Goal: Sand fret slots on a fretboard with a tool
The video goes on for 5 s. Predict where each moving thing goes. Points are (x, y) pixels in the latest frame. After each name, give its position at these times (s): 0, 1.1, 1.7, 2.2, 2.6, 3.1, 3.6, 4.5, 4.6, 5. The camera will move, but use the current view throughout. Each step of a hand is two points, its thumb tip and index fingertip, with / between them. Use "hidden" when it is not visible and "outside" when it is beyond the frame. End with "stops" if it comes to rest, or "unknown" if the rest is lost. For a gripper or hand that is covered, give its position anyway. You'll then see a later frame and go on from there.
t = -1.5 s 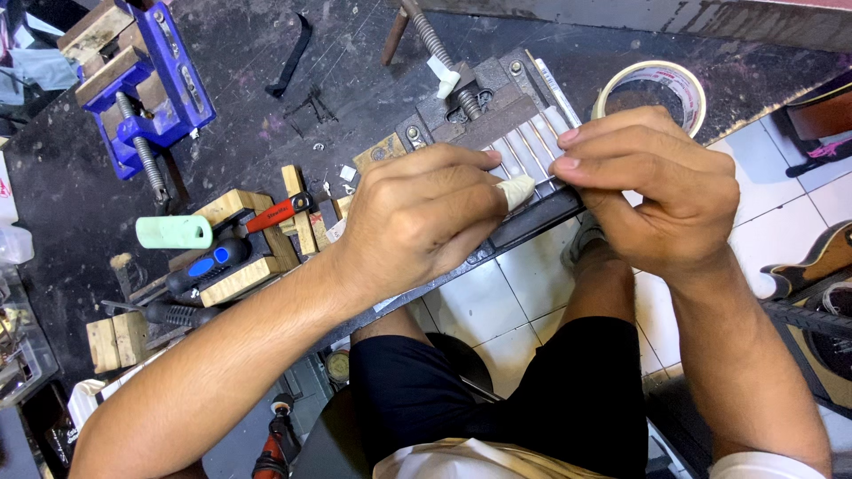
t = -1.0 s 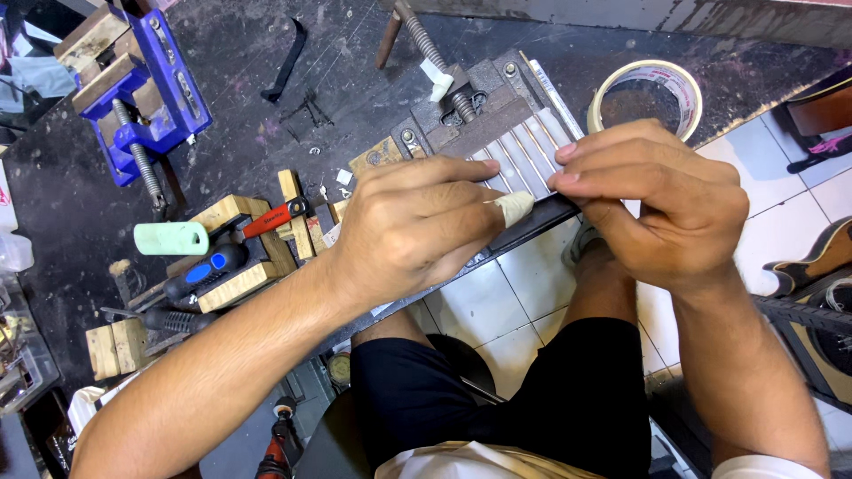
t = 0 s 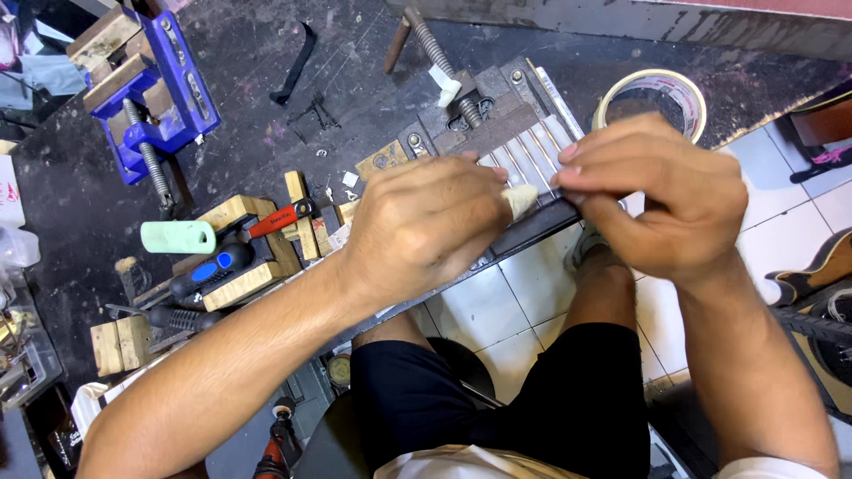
small metal fret rocker plate: (547, 190) (519, 121) (537, 149) (537, 146) (548, 165) (548, 164) (556, 183) (567, 196) stops
left hand: (507, 205)/(502, 214) (481, 145)/(481, 160) (502, 170)/(497, 175) (501, 166)/(492, 178) (508, 181)/(506, 190) (509, 180)/(502, 196) (519, 200)/(514, 197) (535, 216)/(519, 227) (532, 213)/(520, 225) (532, 207)/(517, 217)
right hand: (566, 177)/(567, 183) (539, 101)/(535, 112) (563, 120)/(556, 137) (564, 121)/(556, 134) (569, 137)/(567, 152) (569, 135)/(567, 154) (584, 153)/(579, 169) (589, 167)/(584, 179) stops

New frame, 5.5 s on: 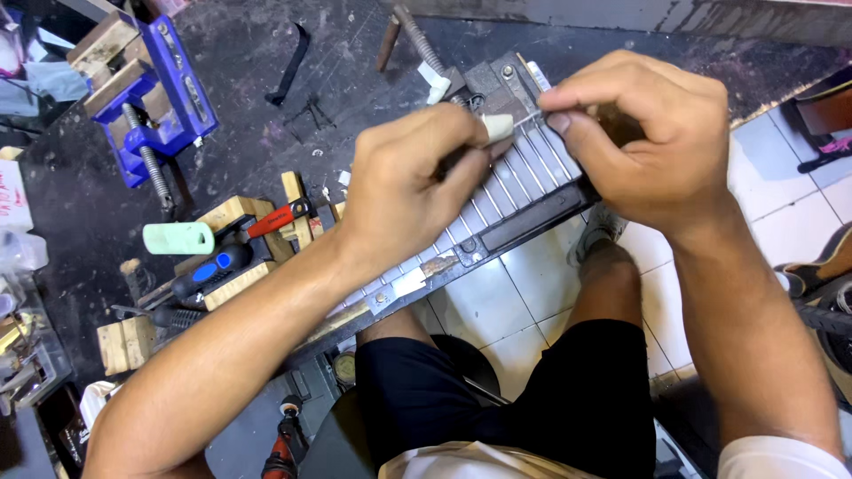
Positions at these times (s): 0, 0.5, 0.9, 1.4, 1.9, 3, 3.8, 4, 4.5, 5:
small metal fret rocker plate: (527, 120) (525, 113) (535, 129) (547, 148) (558, 158) (568, 171) (570, 176) (572, 176) (644, 80) (625, 114)
left hand: (490, 142)/(481, 155) (488, 132)/(477, 154) (503, 158)/(502, 169) (517, 172)/(505, 180) (520, 179)/(517, 184) (518, 187)/(520, 198) (526, 200)/(525, 202) (529, 194)/(518, 211) (527, 185)/(535, 163) (528, 186)/(537, 176)
right hand: (560, 98)/(548, 100) (563, 87)/(546, 96) (559, 97)/(555, 110) (576, 117)/(570, 132) (589, 125)/(583, 141) (589, 149)/(594, 162) (593, 146)/(594, 160) (595, 146)/(596, 165) (684, 95)/(669, 72) (664, 105)/(647, 93)

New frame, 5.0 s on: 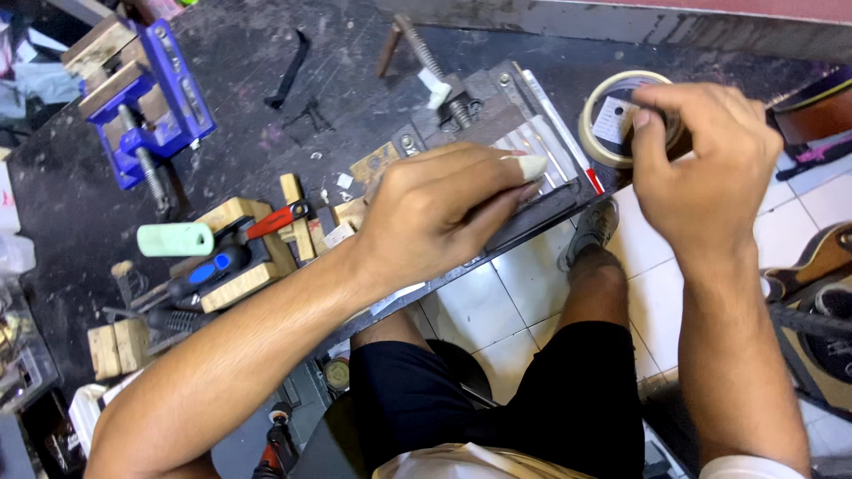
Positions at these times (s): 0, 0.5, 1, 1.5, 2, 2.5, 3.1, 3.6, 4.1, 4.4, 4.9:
small metal fret rocker plate: (616, 120) (555, 190) hidden hidden hidden hidden hidden hidden hidden hidden hidden
left hand: (528, 186)/(536, 177) (363, 299)/(343, 234) (263, 356)/(241, 323) (267, 361)/(242, 337) (268, 356)/(256, 339) (264, 345)/(257, 336) (275, 336)/(247, 327) (292, 313)/(264, 334) (275, 323)/(259, 331) (268, 342)/(253, 331) (272, 336)/(239, 322)
right hand: (652, 112)/(637, 101) (388, 262)/(369, 229) (309, 340)/(282, 281) (300, 323)/(278, 287) (330, 347)/(292, 326) (426, 306)/(387, 293) (388, 273)/(398, 273) (364, 317)/(361, 294) (378, 316)/(378, 289) (363, 307)/(366, 298) (403, 295)/(383, 290)

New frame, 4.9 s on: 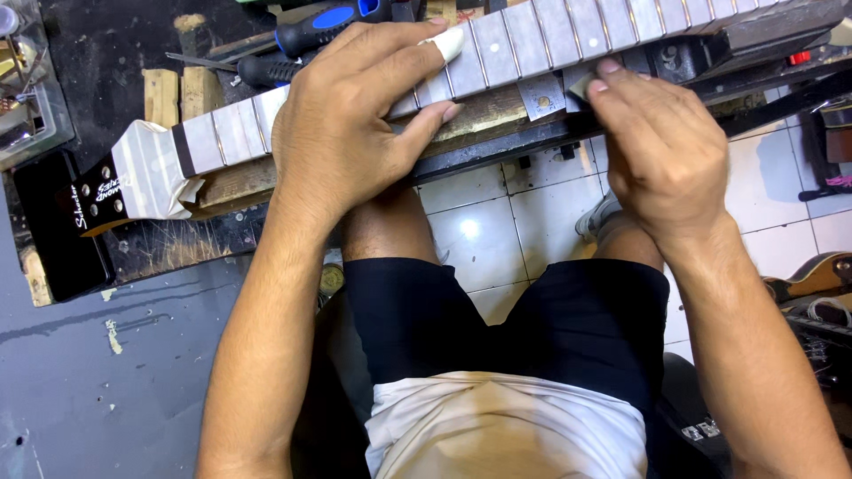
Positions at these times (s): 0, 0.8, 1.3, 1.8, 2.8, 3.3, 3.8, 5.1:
long notched metal plate: (582, 82) (534, 87) (579, 86) (650, 93) (485, 67) (462, 70) (460, 80) (458, 81)
left hand: (456, 98)/(452, 45) (454, 91)/(450, 44) (453, 97)/(441, 50) (382, 44)/(373, 76) (429, 75)/(431, 70) (403, 75)/(413, 64) (390, 96)/(412, 99) (393, 102)/(404, 96)
right hand: (614, 97)/(594, 85) (561, 102)/(535, 96) (604, 89)/(585, 84) (700, 101)/(690, 83) (529, 66)/(544, 24) (496, 54)/(501, 51) (507, 59)/(502, 70) (506, 62)/(500, 74)

